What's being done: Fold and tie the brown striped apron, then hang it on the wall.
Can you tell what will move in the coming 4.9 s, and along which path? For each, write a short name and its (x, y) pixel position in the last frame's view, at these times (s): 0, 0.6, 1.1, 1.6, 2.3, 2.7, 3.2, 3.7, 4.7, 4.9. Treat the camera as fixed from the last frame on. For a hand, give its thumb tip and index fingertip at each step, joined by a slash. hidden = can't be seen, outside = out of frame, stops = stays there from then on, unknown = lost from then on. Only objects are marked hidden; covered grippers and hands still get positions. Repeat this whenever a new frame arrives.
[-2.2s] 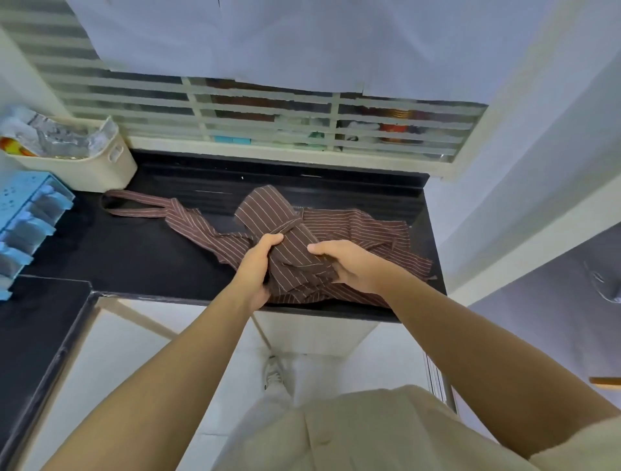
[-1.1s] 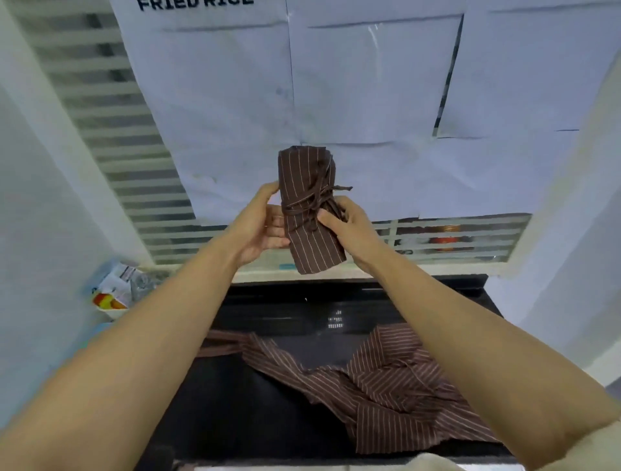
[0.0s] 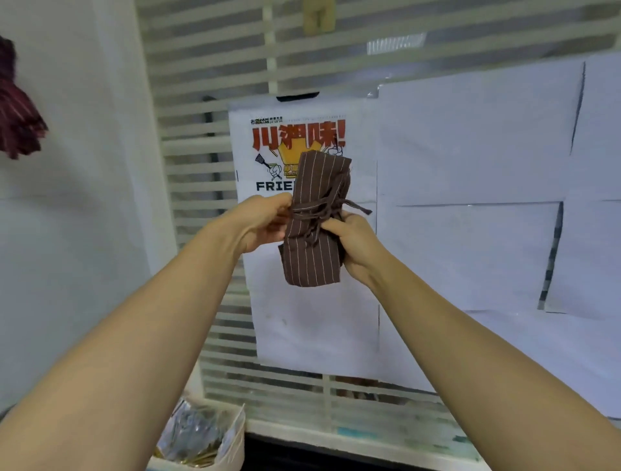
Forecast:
rolled and tied brown striped apron: (315, 218) (355, 133) (336, 29) (324, 20) (323, 24) (323, 34) (322, 40) (319, 31) hidden hidden
left hand: (291, 210)/(285, 213) (331, 122)/(338, 121) (314, 11)/(313, 19) (305, 8)/(302, 10) (302, 9)/(309, 4) (305, 20)/(309, 20) (301, 22)/(311, 31) (289, 45)/(296, 37) outside outside
right hand: (314, 223)/(309, 216) (356, 133)/(351, 135) (339, 40)/(335, 40) (325, 15)/(328, 28) (327, 16)/(329, 19) (326, 28)/(327, 29) (326, 36)/(331, 48) (336, 87)/(339, 86) outside outside

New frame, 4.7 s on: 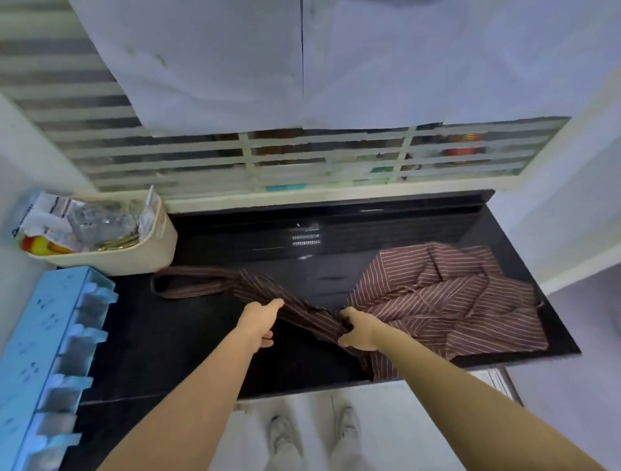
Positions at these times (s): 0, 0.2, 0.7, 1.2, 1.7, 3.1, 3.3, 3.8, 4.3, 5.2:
loose brown striped apron: (408, 306) (404, 334) (446, 365) outside outside outside outside outside outside outside
left hand: (281, 300)/(265, 310) (291, 302)/(266, 325) (381, 379)/(382, 383) outside outside outside outside outside outside outside
right hand: (340, 338)/(344, 310) (340, 361)/(345, 339) (394, 403)/(386, 401) outside outside outside outside outside outside outside

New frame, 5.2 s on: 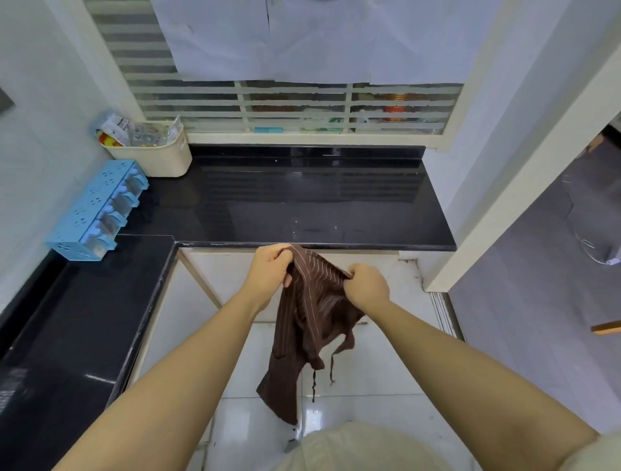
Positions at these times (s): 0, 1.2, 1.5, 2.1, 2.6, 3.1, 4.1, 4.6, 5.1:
loose brown striped apron: (307, 320) (292, 305) (298, 317) (330, 302) (329, 298) (325, 302) (312, 310) (317, 313) (325, 319)
left hand: (287, 256)/(304, 265) (280, 239)/(297, 245) (276, 244)/(291, 251) (256, 247)/(270, 243) (281, 257)/(285, 249) (279, 264)/(274, 253) (272, 243)/(266, 260) (315, 246)/(305, 260) (322, 247)/(327, 253)
right hand: (351, 281)/(350, 288) (317, 285)/(333, 274) (323, 278)/(329, 273) (382, 241)/(380, 244) (391, 260)/(385, 251) (373, 247)/(377, 249) (368, 258)/(381, 271) (327, 245)/(332, 256) (328, 246)/(328, 256)

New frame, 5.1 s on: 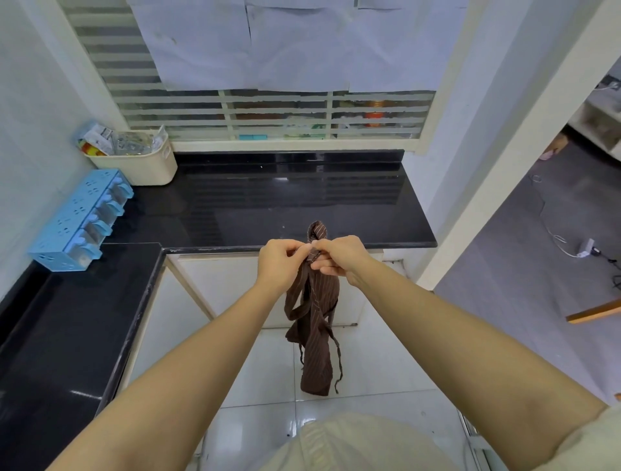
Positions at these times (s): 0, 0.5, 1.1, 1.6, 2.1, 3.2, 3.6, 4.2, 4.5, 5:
loose brown striped apron: (314, 313) (314, 312) (305, 320) (319, 319) (325, 312) (314, 312) (306, 306) (337, 293) (354, 288) (340, 261)
left hand: (309, 244)/(313, 249) (305, 252)/(312, 253) (275, 252)/(285, 255) (297, 276)/(288, 252) (290, 261)/(291, 261) (283, 254)/(300, 248) (315, 253)/(305, 264) (275, 214)/(278, 221) (279, 240)/(278, 246) (293, 199)/(295, 203)
right hand: (315, 242)/(314, 253) (333, 245)/(328, 238) (323, 261)/(317, 263) (321, 256)/(313, 259) (334, 254)/(330, 264) (332, 252)/(343, 262) (330, 250)/(320, 245) (381, 269)/(371, 270) (383, 270)/(382, 263) (380, 273)/(395, 279)

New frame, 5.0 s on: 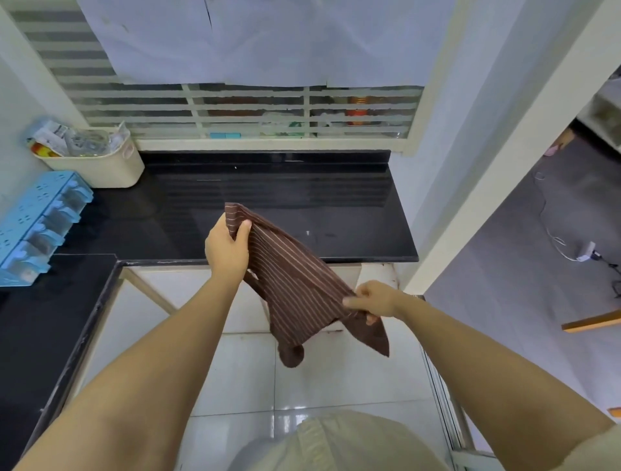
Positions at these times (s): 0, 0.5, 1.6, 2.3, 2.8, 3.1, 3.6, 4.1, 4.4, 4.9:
loose brown striped apron: (296, 289) (329, 233) (267, 194) (290, 210) (300, 209) (297, 210) (295, 206) (289, 214) (291, 215) (295, 213)
left hand: (242, 219)/(244, 223) (224, 197)/(222, 211) (242, 182)/(244, 175) (257, 194)/(250, 187) (289, 189)/(270, 189) (304, 205)/(275, 190) (324, 204)/(311, 194) (320, 224)/(306, 202) (314, 211)/(306, 197) (324, 205)/(313, 188)
right hand: (344, 300)/(361, 308) (352, 188)/(366, 195) (282, 175)/(285, 162) (361, 185)/(370, 178) (372, 170)/(374, 175) (364, 194)/(371, 197) (380, 219)/(377, 224) (380, 246)/(382, 248) (370, 210)/(374, 220) (372, 187)/(374, 192)

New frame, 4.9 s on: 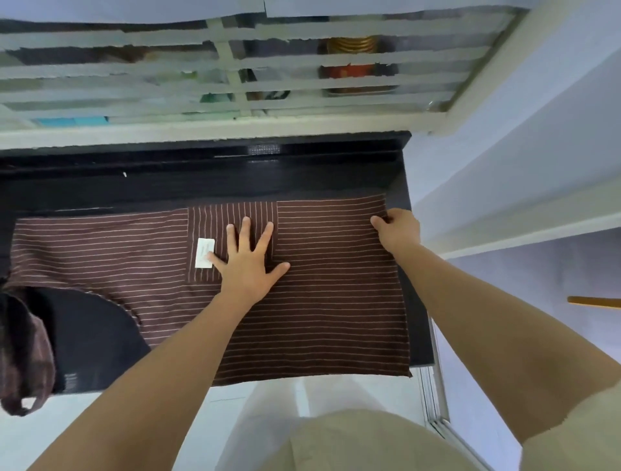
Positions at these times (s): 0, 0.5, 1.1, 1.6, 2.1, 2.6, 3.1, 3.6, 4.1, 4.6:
loose brown striped apron: (238, 282) (240, 283) (218, 295) (217, 296) (212, 304) (217, 300) (219, 293) (219, 297) (218, 304) (220, 303)
left hand: (287, 260)/(269, 221) (219, 277)/(205, 261) (185, 386)/(184, 388) (191, 391)/(189, 400) (161, 395)/(155, 413) (208, 363)/(201, 335) (250, 351)/(231, 317) (256, 382)/(248, 358) (229, 378)/(235, 368) (230, 362)/(231, 339)
right hand: (372, 216)/(375, 218) (348, 243)/(361, 219) (256, 377)/(254, 330) (259, 367)/(254, 324) (254, 356)/(256, 313) (358, 338)/(406, 324) (382, 341)/(382, 344) (379, 335)/(376, 335) (369, 372)/(367, 360) (341, 364)/(332, 360)

